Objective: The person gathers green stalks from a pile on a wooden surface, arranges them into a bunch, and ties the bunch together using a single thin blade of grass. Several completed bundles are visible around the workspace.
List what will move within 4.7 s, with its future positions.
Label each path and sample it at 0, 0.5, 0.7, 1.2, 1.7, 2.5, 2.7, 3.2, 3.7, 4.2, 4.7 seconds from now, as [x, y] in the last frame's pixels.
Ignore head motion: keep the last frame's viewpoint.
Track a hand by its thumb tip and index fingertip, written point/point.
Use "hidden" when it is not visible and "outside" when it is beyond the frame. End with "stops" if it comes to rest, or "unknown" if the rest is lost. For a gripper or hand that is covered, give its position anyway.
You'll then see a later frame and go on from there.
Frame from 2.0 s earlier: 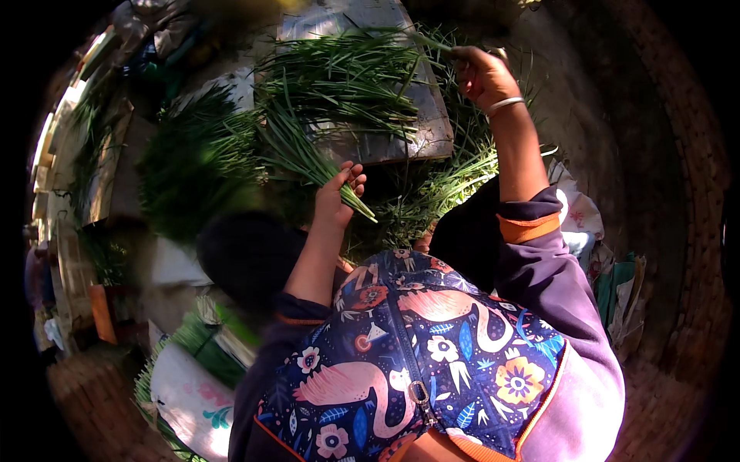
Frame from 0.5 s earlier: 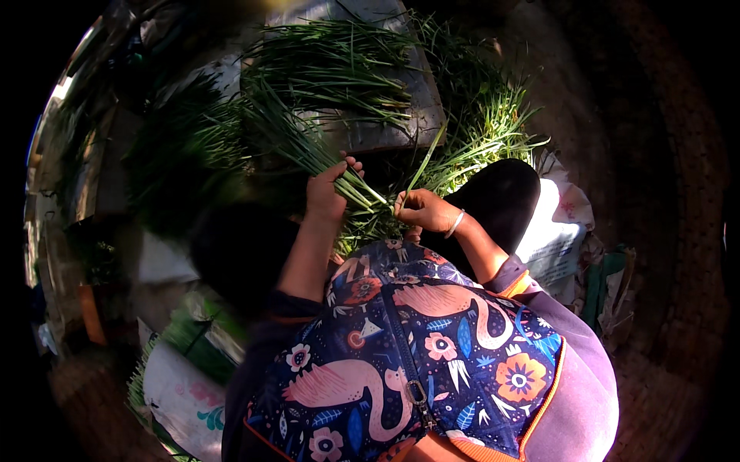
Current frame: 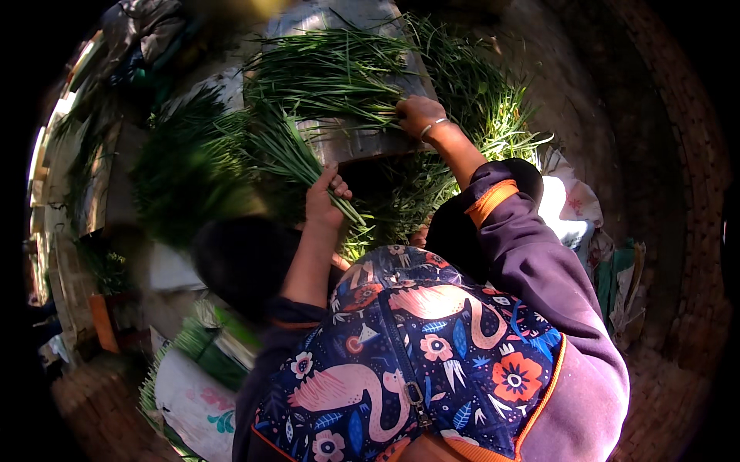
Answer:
bunch of green stalks: [303, 165] [301, 162] [301, 163] [310, 148] [314, 158] [316, 160] [305, 160] stops
few green stalks: [361, 104] [427, 34] [413, 22] [339, 137] hidden hidden hidden hidden hidden hidden hidden
left hand: [333, 167]/[332, 164] [334, 165]/[334, 165] [333, 163]/[334, 164] [348, 155]/[347, 151] [352, 165]/[350, 159] [351, 171]/[346, 166] [340, 165]/[334, 163] [340, 166]/[335, 163] [339, 171]/[337, 163] [340, 174]/[338, 161] [335, 172]/[330, 151]
right hand: [406, 119]/[404, 114] [478, 43]/[486, 38] [459, 55]/[467, 46] [384, 168]/[386, 155] [377, 180]/[374, 191] [376, 180]/[373, 182] [391, 185]/[390, 191] [373, 175]/[373, 178] [392, 158]/[384, 161] [372, 197]/[375, 194] [387, 178]/[386, 178]

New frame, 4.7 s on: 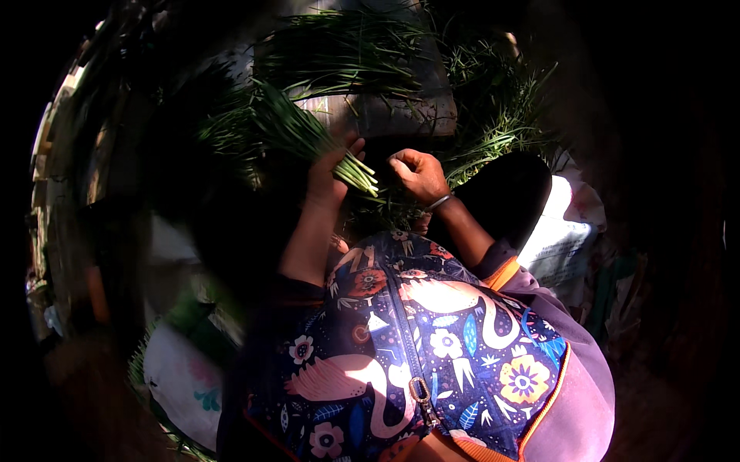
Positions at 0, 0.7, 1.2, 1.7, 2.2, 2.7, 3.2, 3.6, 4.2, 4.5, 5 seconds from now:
bunch of green stalks: [312, 139] [320, 132] [329, 135] [320, 133] [316, 132] [316, 133] [311, 133] [305, 137] [325, 132] stops
green stalk: hidden hidden hidden hidden hidden hidden hidden [378, 78] [355, 128] [355, 136] [358, 135]
left hand: [343, 150]/[339, 129] [352, 153]/[351, 131] [359, 149]/[356, 143] [351, 148]/[345, 140] [354, 148]/[346, 138] [359, 149]/[357, 143] [341, 142]/[338, 129] [332, 146]/[331, 135] [353, 141]/[351, 140] [355, 145]/[348, 142] [357, 145]/[358, 150]
right hand: [395, 160]/[394, 160] [359, 156]/[362, 158] [377, 154]/[373, 159] [406, 179]/[406, 179] [382, 165]/[377, 171] [390, 167]/[396, 170] [403, 177]/[404, 169] [419, 91]/[421, 87] [388, 164]/[390, 163] [384, 160]/[385, 164] [378, 154]/[366, 164]

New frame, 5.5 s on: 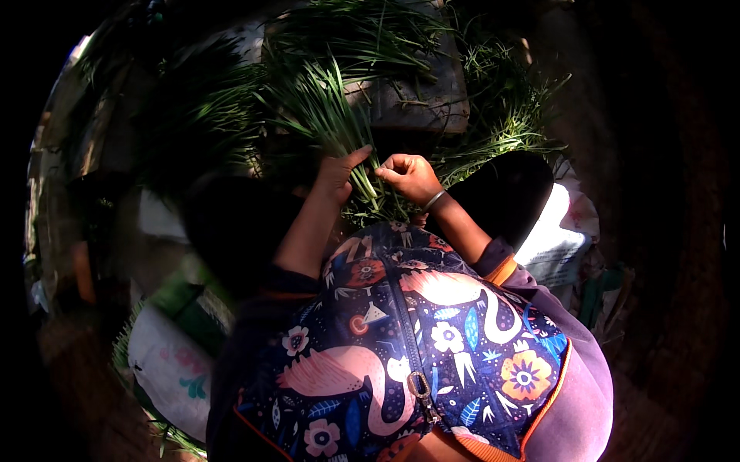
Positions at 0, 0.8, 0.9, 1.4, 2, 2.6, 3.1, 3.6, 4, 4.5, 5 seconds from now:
bunch of green stalks: [333, 127] [313, 120] [315, 121] [329, 124] [321, 122] [318, 122] [323, 122] [310, 117] [315, 119] [312, 119] [330, 119]
green stalk: hidden hidden hidden hidden hidden [371, 82] [347, 118] hidden hidden hidden hidden
left hand: [362, 145]/[359, 140] [353, 134]/[347, 133] [356, 136]/[351, 134] [356, 138]/[359, 131] [345, 137]/[348, 131] [354, 133]/[352, 129] [362, 137]/[357, 129] [336, 131]/[338, 127] [349, 131]/[345, 123] [346, 130]/[343, 127] [360, 135]/[363, 126]
right hand: [379, 170]/[387, 179] [378, 162]/[384, 154] [379, 165]/[386, 158] [386, 166]/[392, 161] [421, 139]/[425, 127] [406, 123]/[411, 124] [376, 156]/[378, 157] [424, 91]/[431, 84] [428, 97]/[431, 95] [427, 78]/[433, 70] [386, 167]/[391, 167]

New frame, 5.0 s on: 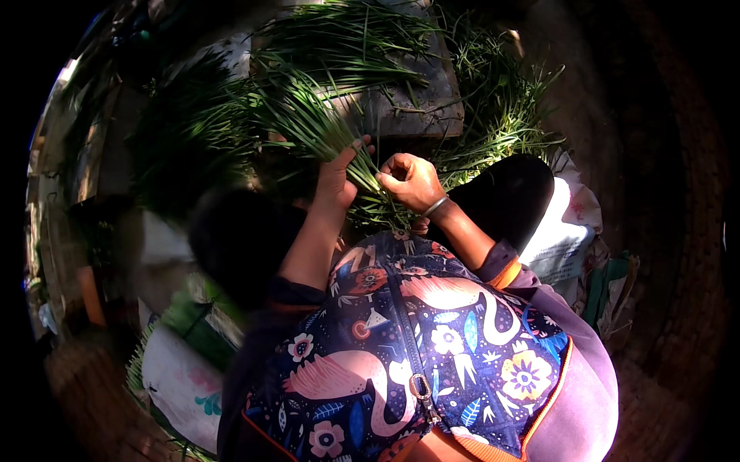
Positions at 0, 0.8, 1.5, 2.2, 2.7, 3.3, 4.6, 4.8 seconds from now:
bunch of green stalks: [324, 132] [324, 129] [302, 135] [309, 133] [321, 136] [308, 133] [297, 131] [300, 134]
left hand: [355, 146]/[358, 137] [360, 153]/[357, 133] [338, 143]/[337, 136] [348, 142]/[345, 138] [355, 143]/[353, 138] [346, 141]/[339, 132] [335, 147]/[332, 133] [339, 145]/[336, 129]
right hand: [383, 177]/[388, 176] [381, 171]/[387, 178] [424, 86]/[428, 73] [426, 95]/[429, 88] [389, 161]/[387, 156] [414, 193]/[417, 190] [427, 89]/[430, 80] [429, 83]/[432, 76]

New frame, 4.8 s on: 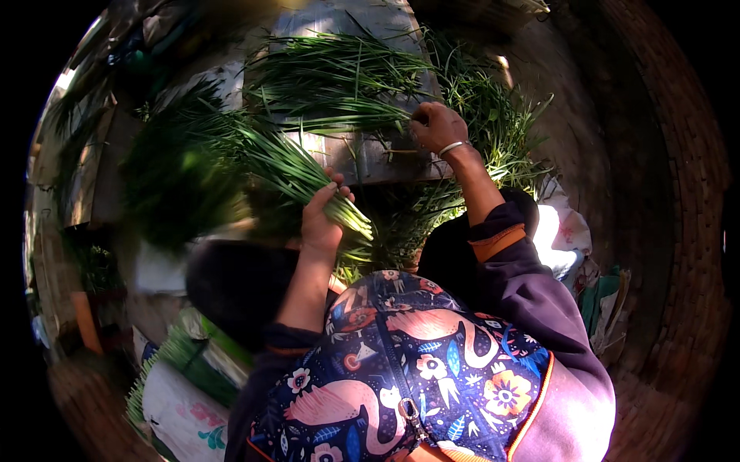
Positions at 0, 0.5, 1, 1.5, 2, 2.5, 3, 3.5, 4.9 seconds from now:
bunch of green stalks: [296, 176] [301, 175] [307, 177] [318, 174] [320, 172] [320, 170] [314, 173] [317, 179] [290, 183]
few green stalks: [365, 113] [366, 122] [356, 159] [355, 177] [354, 170] [360, 175] [365, 161] [346, 184] hidden
left hand: [332, 187]/[329, 171] [335, 182]/[332, 174] [345, 183]/[340, 179] [355, 187]/[349, 185] [359, 188]/[353, 184] [352, 185]/[348, 181] [351, 190]/[346, 187] [345, 191]/[349, 193] [319, 190]/[313, 175]
right hand: [416, 123]/[419, 116] [413, 141]/[416, 135] [393, 197]/[396, 192] [380, 218]/[385, 209] [372, 194]/[377, 191] [393, 219]/[396, 212] [393, 201]/[399, 207] [384, 223]/[394, 219] [407, 168]/[410, 162]

